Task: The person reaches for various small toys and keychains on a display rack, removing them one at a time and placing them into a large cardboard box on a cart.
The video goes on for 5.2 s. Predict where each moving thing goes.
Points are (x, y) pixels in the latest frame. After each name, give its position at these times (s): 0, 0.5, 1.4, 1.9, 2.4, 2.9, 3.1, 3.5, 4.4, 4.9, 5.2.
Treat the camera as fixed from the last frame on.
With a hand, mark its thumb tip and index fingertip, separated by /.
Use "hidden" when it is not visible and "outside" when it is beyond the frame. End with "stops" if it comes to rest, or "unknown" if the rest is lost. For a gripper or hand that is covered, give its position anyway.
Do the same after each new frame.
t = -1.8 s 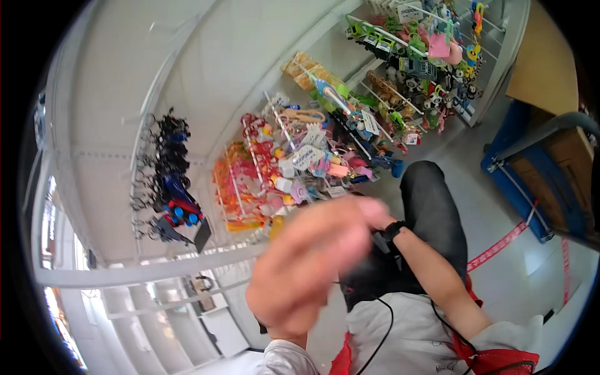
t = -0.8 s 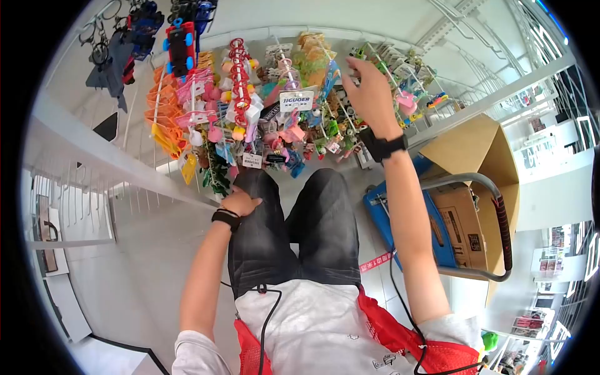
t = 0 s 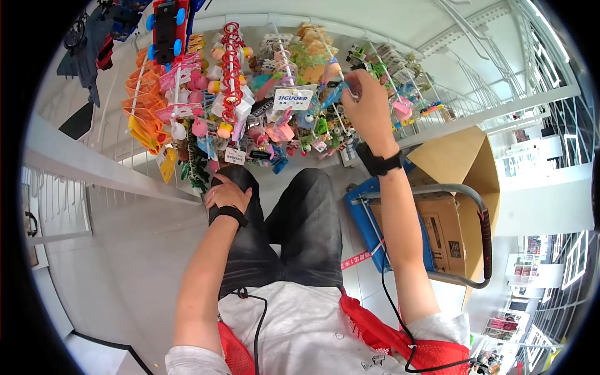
right hand: (347, 88)/(349, 81) (342, 100)/(347, 83) (347, 79)/(341, 64) (348, 78)/(343, 73) (347, 79)/(342, 74) (347, 79)/(342, 74) (347, 79)/(343, 74) (346, 79)/(342, 73) (349, 78)/(349, 75) (347, 70)/(350, 58) (327, 67)/(327, 48)

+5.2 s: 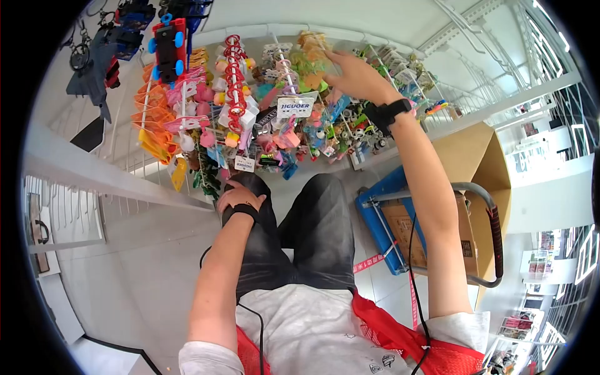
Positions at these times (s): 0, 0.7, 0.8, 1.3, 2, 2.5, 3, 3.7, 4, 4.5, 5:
bunch of green keychains on tan cards: (312, 58) (310, 56) (309, 56) (310, 57) (313, 59) (311, 60) (313, 58) (313, 61) (314, 64) (316, 72) (322, 70)
right hand: (327, 74)/(326, 54) (324, 51)/(323, 38) (320, 52)/(318, 35) (330, 55)/(326, 47) (335, 50)/(321, 46) (330, 47)/(311, 36) (327, 40)/(318, 38) (326, 39)/(313, 30) (327, 43)/(320, 44) (331, 40)/(323, 41) (416, 77)/(407, 73)

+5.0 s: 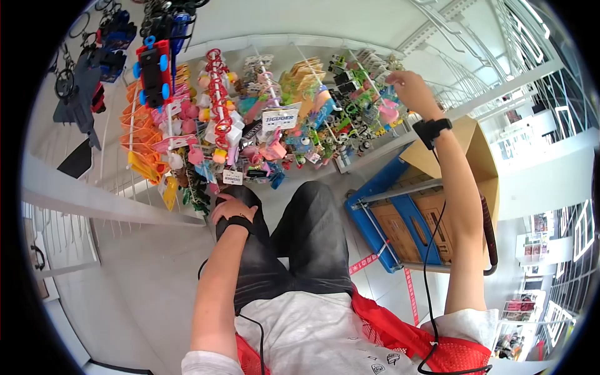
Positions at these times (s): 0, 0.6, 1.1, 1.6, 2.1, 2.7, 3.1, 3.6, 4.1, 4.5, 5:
bunch of green keychains on white cards: (351, 75) (351, 75) (353, 79) (354, 81) (354, 83) (357, 90) stops
right hand: (396, 80)/(388, 76) (393, 98)/(385, 90) (380, 88)/(365, 70) (365, 79)/(357, 56) (359, 61)/(355, 51) (394, 66)/(386, 61) (420, 108)/(410, 96) (412, 93)/(401, 84) (402, 91)/(389, 70) (408, 93)/(398, 81) (402, 89)/(392, 79)

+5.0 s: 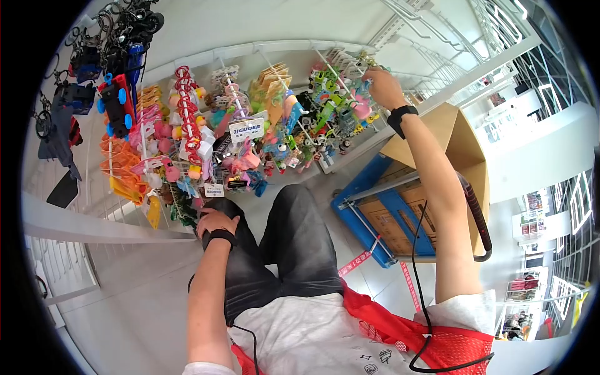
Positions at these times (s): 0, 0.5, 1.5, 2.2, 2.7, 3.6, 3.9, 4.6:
right hand: (373, 84)/(362, 75) (368, 78)/(355, 62) (382, 90)/(370, 85) (358, 70)/(351, 54) (356, 71)/(356, 65) (358, 75)/(351, 54) (357, 73)/(356, 61) (354, 67)/(355, 48)

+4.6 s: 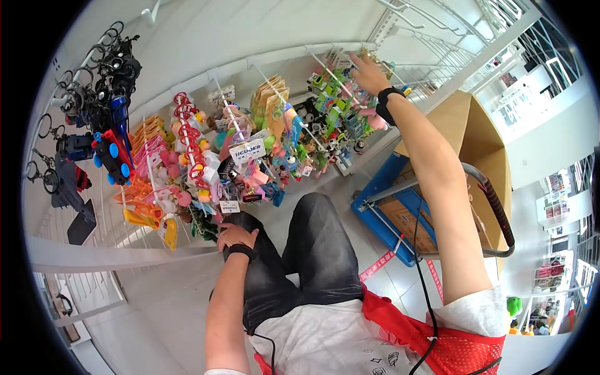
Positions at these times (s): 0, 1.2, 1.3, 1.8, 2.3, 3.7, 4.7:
right hand: (354, 68)/(353, 48) (355, 64)/(359, 55) (353, 66)/(354, 49) (348, 67)/(347, 53) (348, 61)/(353, 50) (341, 63)/(345, 46) (339, 62)/(341, 50)

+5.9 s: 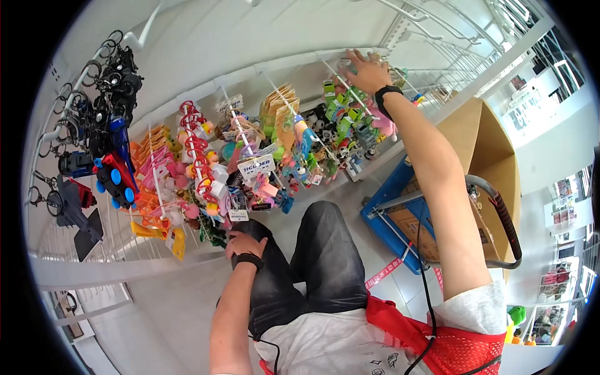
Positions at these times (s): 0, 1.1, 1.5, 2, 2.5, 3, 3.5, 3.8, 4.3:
bunch of teal keychains on white cards: (347, 67) (368, 83) stops
blue, orange and yellow charm keychain: (417, 98) (416, 108) (415, 111) (417, 113) (418, 114) (412, 129) stops
right hand: (346, 69)/(350, 47) (378, 62)/(377, 59) (419, 99)/(424, 99) (422, 96)/(427, 96) (422, 98)/(423, 94) (409, 87)/(410, 76) (418, 85)/(416, 91) (422, 89)/(416, 98) (424, 92)/(422, 101)

